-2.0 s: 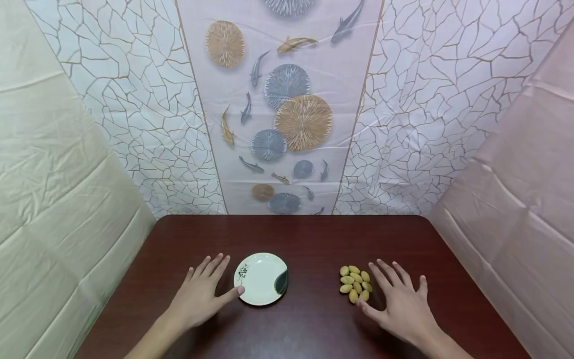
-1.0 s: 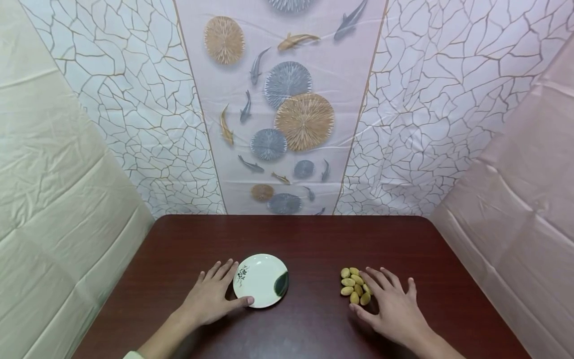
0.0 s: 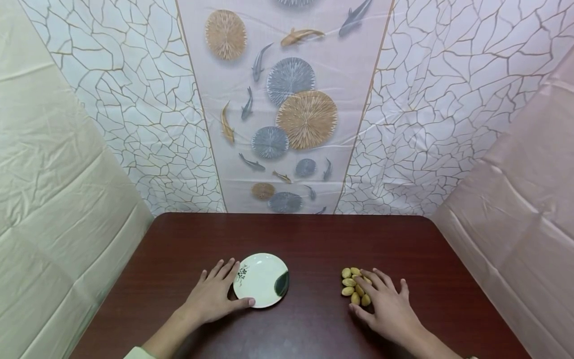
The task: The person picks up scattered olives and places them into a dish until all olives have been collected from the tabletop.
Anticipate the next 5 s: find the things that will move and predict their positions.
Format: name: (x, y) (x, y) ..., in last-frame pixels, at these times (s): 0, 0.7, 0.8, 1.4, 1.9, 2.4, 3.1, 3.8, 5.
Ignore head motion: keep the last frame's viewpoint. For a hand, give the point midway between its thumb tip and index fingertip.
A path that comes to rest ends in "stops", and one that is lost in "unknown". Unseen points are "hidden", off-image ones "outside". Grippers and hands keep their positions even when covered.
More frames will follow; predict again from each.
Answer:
yellow-green olive: (347, 291) (347, 291) (347, 291) (347, 291) (346, 292) (342, 287) (330, 281) (314, 278) (290, 278)

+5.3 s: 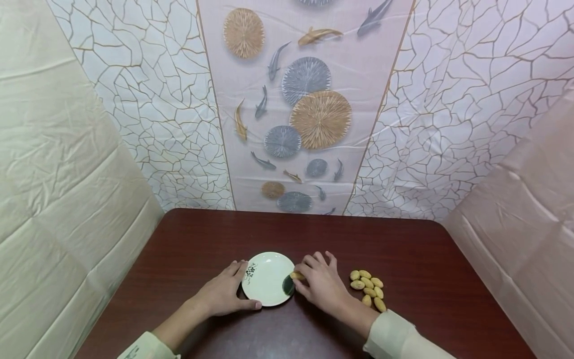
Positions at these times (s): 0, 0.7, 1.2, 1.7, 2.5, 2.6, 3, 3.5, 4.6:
yellow-green olive: (296, 276) (286, 275) (281, 275) stops
right hand: (300, 276) (290, 274) (285, 274) (282, 275) (282, 276) (283, 276) (288, 274) (302, 275) (343, 281)

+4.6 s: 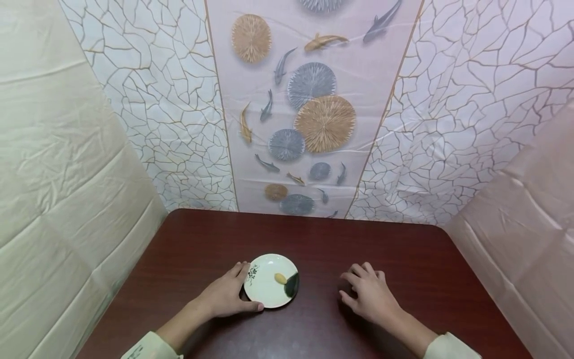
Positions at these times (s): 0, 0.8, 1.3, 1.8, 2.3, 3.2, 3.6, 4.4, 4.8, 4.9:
yellow-green olive: hidden (359, 289) (357, 289) (351, 287) (339, 282) (315, 277) (308, 275) (296, 277) (290, 275) (289, 275)
right hand: (345, 284) (359, 288) (359, 290) (354, 287) (342, 281) (317, 276) (310, 275) (298, 277) (293, 274) (292, 274)

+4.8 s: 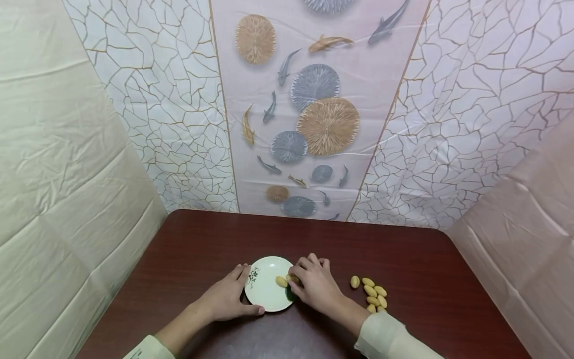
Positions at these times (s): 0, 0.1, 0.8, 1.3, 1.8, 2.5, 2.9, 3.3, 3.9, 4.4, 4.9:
right hand: (295, 278) (293, 277) (290, 275) (291, 275) (290, 274) (305, 279) (326, 281) (344, 283) (354, 285) stops

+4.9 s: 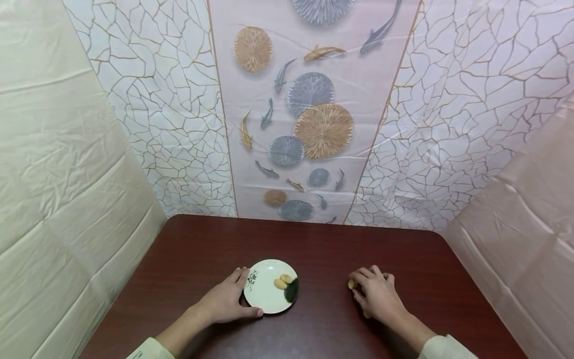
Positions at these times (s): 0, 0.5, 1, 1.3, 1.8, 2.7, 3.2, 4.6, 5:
yellow-green olive: (352, 284) (349, 285) (336, 284) (322, 287) (301, 290) (286, 291) (283, 291) stops
right hand: (355, 284) (350, 283) (337, 284) (324, 287) (303, 291) (288, 291) (285, 291) (291, 290) (308, 288)

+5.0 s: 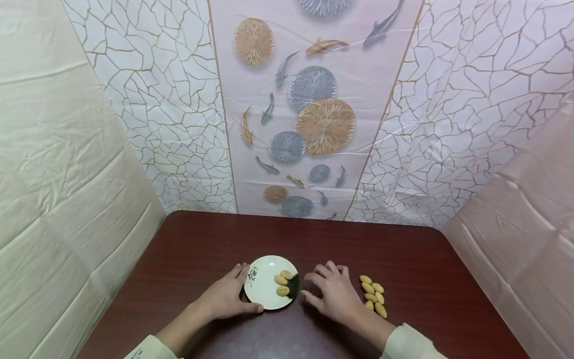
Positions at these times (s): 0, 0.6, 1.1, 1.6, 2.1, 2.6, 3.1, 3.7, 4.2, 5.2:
yellow-green olive: (368, 288) (368, 288) (368, 288) (368, 288) (368, 288) (367, 288) (366, 287) (357, 285) (344, 284) (315, 283)
right hand: (309, 285) (331, 283) (347, 281) (359, 280) (365, 284) (366, 286) (364, 285) (356, 283) (344, 281) (317, 282)

